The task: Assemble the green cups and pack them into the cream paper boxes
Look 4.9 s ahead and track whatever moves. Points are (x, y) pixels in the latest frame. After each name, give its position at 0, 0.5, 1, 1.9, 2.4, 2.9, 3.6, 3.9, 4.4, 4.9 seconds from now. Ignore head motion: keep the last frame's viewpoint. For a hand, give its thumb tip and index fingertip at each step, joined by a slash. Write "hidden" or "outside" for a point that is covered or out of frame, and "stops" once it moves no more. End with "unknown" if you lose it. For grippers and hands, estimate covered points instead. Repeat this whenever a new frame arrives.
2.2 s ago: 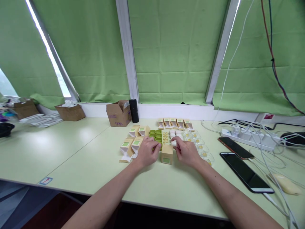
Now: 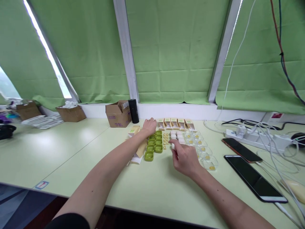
green plastic cup: (149, 156) (149, 156) (149, 156) (148, 157) (150, 157) (151, 158) (166, 146) (168, 144) stops
left hand: (153, 129)/(156, 124) (156, 126)/(155, 122) (154, 125)/(155, 114) (149, 156)/(147, 157) (146, 161)/(145, 160) (144, 161)/(145, 162) (157, 139)/(163, 135) (161, 148)/(168, 139) (164, 145)/(166, 137) (165, 143)/(165, 138)
right hand: (175, 151)/(169, 143) (172, 155)/(166, 147) (171, 159)/(165, 151) (168, 165)/(166, 167) (168, 165)/(166, 166) (166, 162)/(162, 157) (170, 152)/(169, 140) (170, 149)/(171, 139) stops

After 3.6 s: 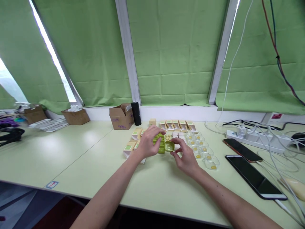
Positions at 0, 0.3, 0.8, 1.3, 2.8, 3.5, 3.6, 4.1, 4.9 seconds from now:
green plastic cup: (169, 146) (171, 144) (171, 143) (172, 142) (165, 138) (164, 137) (164, 137) (167, 141) (169, 144)
small yellow plastic ring piece: hidden hidden hidden hidden hidden hidden (169, 153) (174, 143) (173, 143)
left hand: (161, 140)/(166, 136) (165, 149)/(170, 139) (167, 145)/(169, 138) (168, 144)/(168, 139) (166, 145)/(163, 134) (166, 143)/(162, 133) (166, 143)/(162, 133) (168, 147)/(166, 137) (170, 150)/(170, 140)
right hand: (172, 152)/(171, 141) (173, 149)/(174, 139) (173, 147)/(174, 137) (172, 148)/(173, 138) (171, 155)/(166, 153) (174, 151)/(171, 154) (173, 151)/(170, 152) (176, 140)/(175, 144) (175, 144)/(175, 144)

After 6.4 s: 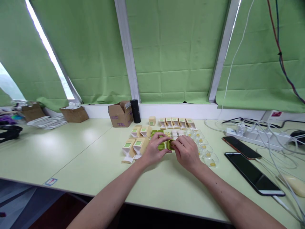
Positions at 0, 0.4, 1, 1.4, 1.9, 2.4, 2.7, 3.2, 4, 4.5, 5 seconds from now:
left hand: (171, 150)/(172, 140) (170, 149)/(172, 139) (169, 145)/(168, 134) (167, 142)/(167, 143) (167, 142)/(166, 145) (167, 141)/(165, 145) (166, 141)/(165, 145) (165, 140)/(164, 144) (169, 146)/(169, 135) stops
right hand: (174, 143)/(172, 146) (175, 144)/(171, 144) (175, 146)/(170, 136) (174, 146)/(171, 137) (173, 146)/(171, 137) (173, 146)/(171, 138) (173, 146)/(171, 138) (173, 146)/(172, 137) (174, 145)/(169, 140) (173, 145)/(167, 141) (173, 145)/(167, 142)

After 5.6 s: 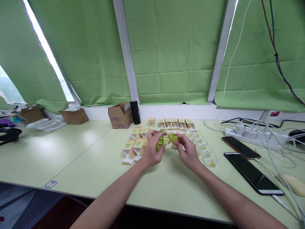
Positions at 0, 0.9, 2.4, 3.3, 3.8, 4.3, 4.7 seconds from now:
green plastic cup: (173, 137) (169, 144) (160, 136) (164, 138) (166, 140) (167, 142) (168, 143)
left hand: (165, 145)/(167, 134) (168, 147)/(172, 138) (165, 143)/(160, 132) (168, 146)/(164, 133) (167, 147)/(167, 135) (169, 149)/(170, 136) (170, 149)/(171, 137)
right hand: (175, 141)/(174, 138) (176, 139)/(174, 146) (176, 144)/(177, 142) (174, 143)/(175, 137) (173, 141)/(173, 137) (172, 141)/(172, 142) (172, 141)/(172, 142)

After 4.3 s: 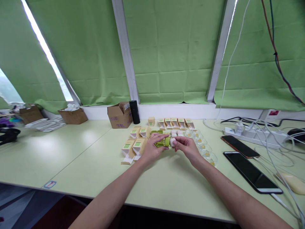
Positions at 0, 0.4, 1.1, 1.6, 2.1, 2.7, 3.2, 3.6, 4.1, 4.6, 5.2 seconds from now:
left hand: (168, 148)/(170, 136) (170, 149)/(170, 137) (170, 147)/(171, 136) (169, 140)/(167, 134) (169, 142)/(173, 139) (170, 143)/(172, 136) (171, 141)/(170, 134) (171, 141)/(170, 134) (173, 144)/(171, 135) (173, 143)/(172, 135) (171, 141)/(170, 134)
right hand: (172, 141)/(171, 141) (172, 140)/(171, 142) (171, 139)/(171, 142) (173, 138)/(173, 142) (171, 146)/(168, 139) (172, 146)/(167, 140) (171, 145)/(166, 138) (172, 144)/(166, 137) (172, 145)/(166, 138) (172, 145)/(166, 138) (172, 145)/(169, 134)

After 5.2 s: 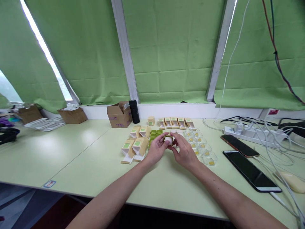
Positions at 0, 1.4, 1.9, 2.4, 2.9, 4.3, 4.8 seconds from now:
green plastic cup: (168, 139) (169, 142) (166, 137) (159, 134) (158, 134) (156, 133) (160, 135)
white rounded insert: (168, 141) hidden hidden (163, 134) (163, 133) (161, 134) (164, 136)
clear plastic cover with yellow sticker: (210, 159) (210, 159) (210, 159) (210, 159) (205, 157) (169, 142) (172, 141)
left hand: (170, 141)/(170, 133) (167, 145)/(173, 136) (168, 139)/(166, 134) (160, 133)/(162, 136) (159, 132)/(162, 136) (159, 133)/(159, 135) (162, 135)/(162, 136)
right hand: (172, 145)/(169, 133) (174, 137)/(172, 144) (176, 135)/(172, 143) (204, 144)/(201, 144) (207, 159)/(205, 160) (169, 146)/(172, 135) (170, 141)/(176, 134)

